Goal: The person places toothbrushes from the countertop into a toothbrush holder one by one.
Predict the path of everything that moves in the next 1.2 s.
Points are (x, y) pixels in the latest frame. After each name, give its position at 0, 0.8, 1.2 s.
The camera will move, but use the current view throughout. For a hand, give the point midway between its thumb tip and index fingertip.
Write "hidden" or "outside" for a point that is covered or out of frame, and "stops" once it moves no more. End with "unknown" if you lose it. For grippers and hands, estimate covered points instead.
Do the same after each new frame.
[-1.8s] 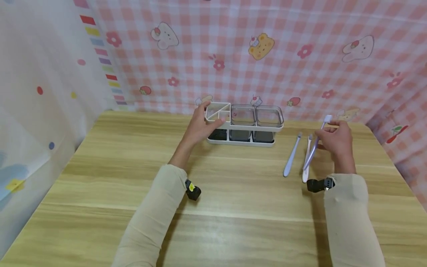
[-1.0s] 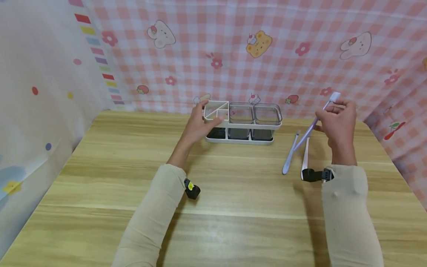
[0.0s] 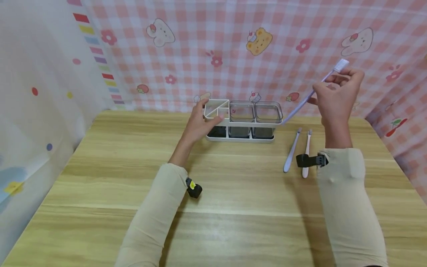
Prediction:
purple toothbrush: (314, 92) (300, 81) (290, 80)
right hand: (322, 80) (311, 71) (301, 71)

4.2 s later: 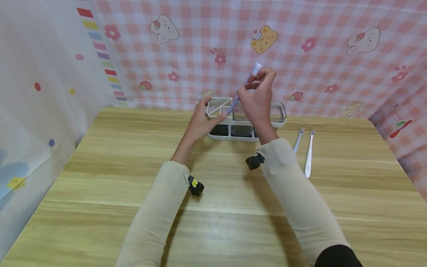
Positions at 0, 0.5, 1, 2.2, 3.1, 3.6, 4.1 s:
purple toothbrush: (243, 90) (238, 95) (234, 100) (233, 103) (231, 106) stops
right hand: (245, 83) (238, 88) (235, 91) (234, 98) (234, 97) (242, 96) (253, 97)

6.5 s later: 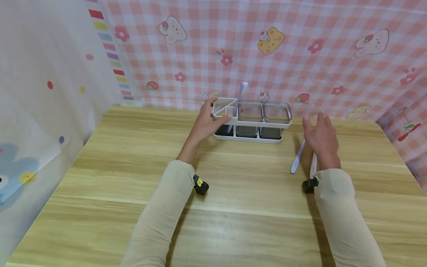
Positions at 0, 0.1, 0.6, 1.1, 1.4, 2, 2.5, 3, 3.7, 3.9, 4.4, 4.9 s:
white toothbrush: (314, 159) (314, 159) (314, 159) (317, 154) (316, 154) (319, 150) (321, 145) (318, 143) (320, 132) (321, 126) (318, 115) (319, 103)
right hand: (308, 113) (310, 115) (315, 121) (315, 134) (314, 137) (319, 134) (321, 127) (320, 124) (324, 113) (325, 107) (327, 95) (330, 82)

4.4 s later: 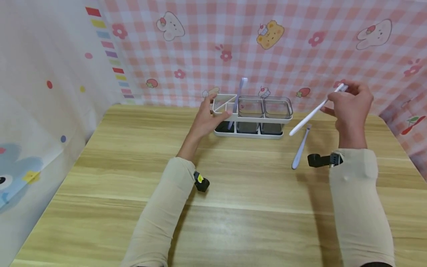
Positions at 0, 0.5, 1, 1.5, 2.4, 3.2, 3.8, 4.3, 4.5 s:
white toothbrush: (318, 109) (317, 96) (309, 91) (301, 85) (284, 79) (276, 77) (265, 81) (257, 83) (254, 85)
right hand: (328, 89) (331, 76) (322, 71) (316, 65) (302, 61) (294, 58) (278, 61) (268, 65) (265, 68)

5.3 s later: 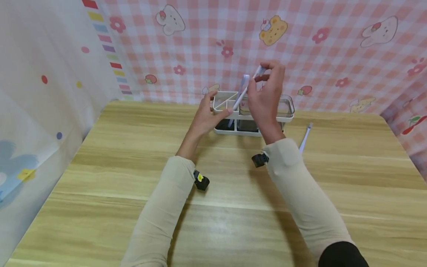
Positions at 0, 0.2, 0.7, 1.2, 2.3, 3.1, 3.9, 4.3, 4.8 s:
white toothbrush: (247, 88) (245, 91) (239, 98) (238, 101) stops
right hand: (252, 72) (249, 74) (244, 80) (243, 83) (242, 89) (255, 103) (268, 101) (274, 101) (284, 103)

